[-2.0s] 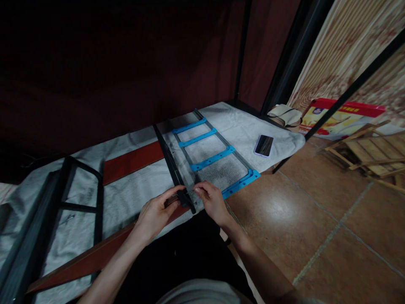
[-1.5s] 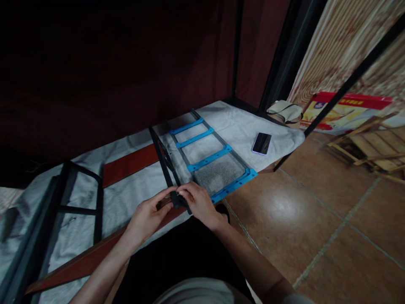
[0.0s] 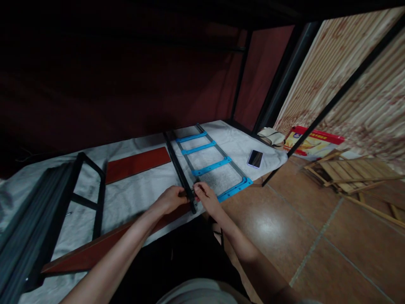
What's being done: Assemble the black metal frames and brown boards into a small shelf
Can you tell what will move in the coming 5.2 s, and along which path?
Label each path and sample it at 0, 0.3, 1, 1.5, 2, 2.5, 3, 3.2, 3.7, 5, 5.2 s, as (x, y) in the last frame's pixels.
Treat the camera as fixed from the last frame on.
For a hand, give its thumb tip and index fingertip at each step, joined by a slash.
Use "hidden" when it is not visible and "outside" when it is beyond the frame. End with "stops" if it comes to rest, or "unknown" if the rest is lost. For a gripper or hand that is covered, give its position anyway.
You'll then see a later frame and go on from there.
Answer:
brown board: (114, 241) (129, 239) (149, 228) (131, 236) (134, 235) (133, 237) (131, 239) (130, 240) (131, 239) (135, 238) (136, 235)
right hand: (195, 189)/(193, 192) (191, 188)/(194, 197) (192, 187)/(191, 191) (192, 190)/(192, 194) (189, 189)/(193, 196) (190, 187)/(193, 194) (191, 188)/(192, 194) (192, 191)/(191, 194) (191, 189)/(190, 192) (199, 192)/(197, 196) (199, 205)/(194, 204)

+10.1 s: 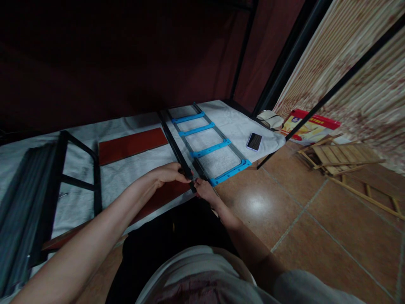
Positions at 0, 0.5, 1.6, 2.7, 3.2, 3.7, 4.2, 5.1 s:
brown board: (139, 215) (139, 215) (141, 214) (122, 218) (118, 219) (118, 219) (119, 219) (139, 210)

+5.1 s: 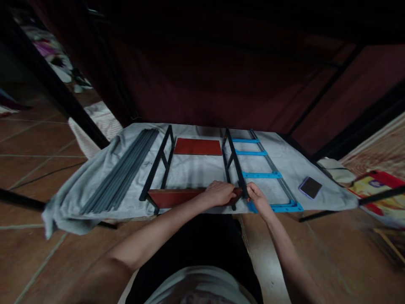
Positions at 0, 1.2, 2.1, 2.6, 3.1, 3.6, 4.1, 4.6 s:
black metal side frame: (162, 157) (162, 157) (163, 159) (162, 160) (161, 164) (162, 169) (160, 165) (161, 163)
brown board: (190, 198) (195, 207) (195, 207) (195, 207) (195, 207) hidden hidden hidden
left hand: (235, 196)/(232, 195) (167, 135)/(165, 137) (171, 135)/(172, 137) (171, 137)/(171, 138) (170, 136)/(169, 141) (163, 140)/(166, 143) (165, 140)/(168, 141) (166, 142)/(167, 140)
right hand: (247, 187)/(247, 193) (216, 140)/(214, 140) (196, 141)/(198, 139) (198, 137)/(199, 135) (198, 140)/(198, 141) stops

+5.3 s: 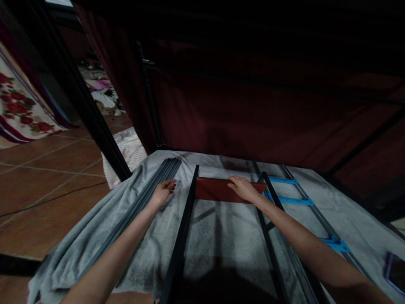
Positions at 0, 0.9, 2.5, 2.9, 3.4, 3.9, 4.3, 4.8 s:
left hand: (175, 184)/(177, 184) (181, 179)/(180, 178) (194, 179)/(195, 175) (193, 178)/(194, 175) (192, 181)/(190, 181) unknown
right hand: (229, 184)/(228, 183) (219, 186)/(216, 182) (214, 184)/(213, 183) (210, 184)/(208, 183) stops

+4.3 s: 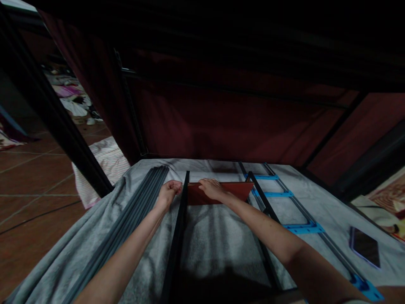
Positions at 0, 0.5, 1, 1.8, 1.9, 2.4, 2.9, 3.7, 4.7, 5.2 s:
left hand: (184, 185)/(181, 187) (185, 186)/(183, 184) (183, 183)/(181, 185) (185, 185)/(183, 188) (186, 186)/(184, 184) (184, 185)/(183, 188) (185, 184)/(183, 188) (186, 184)/(183, 186) (183, 208)/(181, 205) (180, 198)/(180, 205)

